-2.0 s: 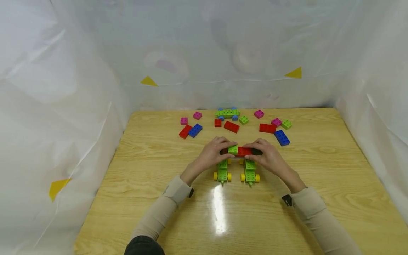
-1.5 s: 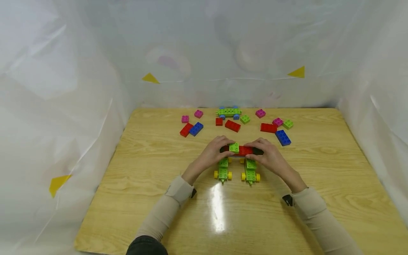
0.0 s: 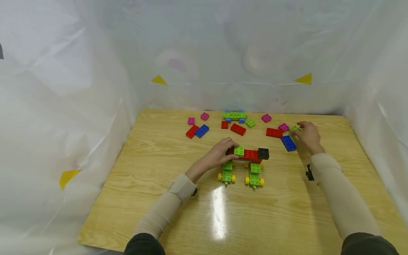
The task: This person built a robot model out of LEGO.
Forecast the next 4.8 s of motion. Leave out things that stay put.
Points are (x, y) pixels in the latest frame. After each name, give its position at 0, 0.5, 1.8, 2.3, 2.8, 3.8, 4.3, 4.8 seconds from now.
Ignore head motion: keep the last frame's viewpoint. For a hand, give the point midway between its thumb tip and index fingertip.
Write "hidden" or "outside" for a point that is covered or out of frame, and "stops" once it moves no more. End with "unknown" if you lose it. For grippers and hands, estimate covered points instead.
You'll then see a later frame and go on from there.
lime green square brick: (295, 128) (294, 129) (255, 148) (249, 152) stops
right hand: (296, 128) (295, 129) (257, 149) (250, 153) stops

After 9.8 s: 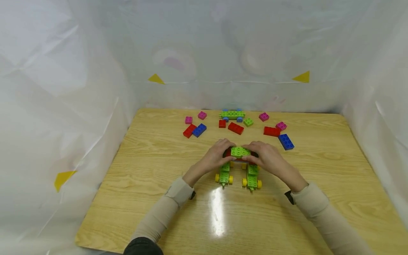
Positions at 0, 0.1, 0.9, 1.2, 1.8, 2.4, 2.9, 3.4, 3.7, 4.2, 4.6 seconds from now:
blue rectangular brick: (286, 142) (286, 142) (286, 142) (286, 142) (286, 142) (284, 139) (282, 132) (259, 137) (252, 142) (246, 150) (242, 150)
right hand: (244, 153) (244, 154) (243, 156) (244, 156) (255, 142) (284, 138) (281, 131) (259, 136) (252, 142) (244, 151) (240, 151)

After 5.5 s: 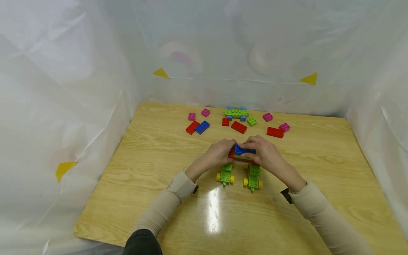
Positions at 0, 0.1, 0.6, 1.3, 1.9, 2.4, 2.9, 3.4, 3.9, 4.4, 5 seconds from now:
left hand: (239, 154) (239, 154) (238, 153) (238, 153) (237, 153) (237, 153) (237, 153) (230, 151) (224, 150) (207, 127) (207, 126)
right hand: (242, 151) (242, 151) (241, 151) (242, 151) (242, 150) (249, 151) stops

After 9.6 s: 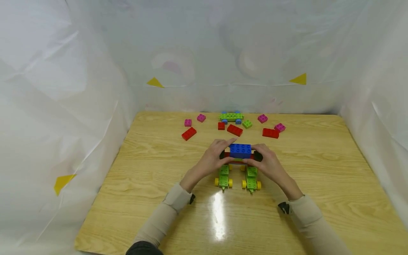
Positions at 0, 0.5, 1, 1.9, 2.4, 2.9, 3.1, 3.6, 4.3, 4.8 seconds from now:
red rectangular brick: (270, 133) (270, 133) (270, 133) (270, 133) (270, 133) (270, 133) (270, 133) (267, 134) (255, 134) (252, 144)
right hand: (248, 155) (246, 155) (246, 156) (246, 156) (249, 152) (270, 130) (271, 131) (269, 134) (258, 135) (254, 145)

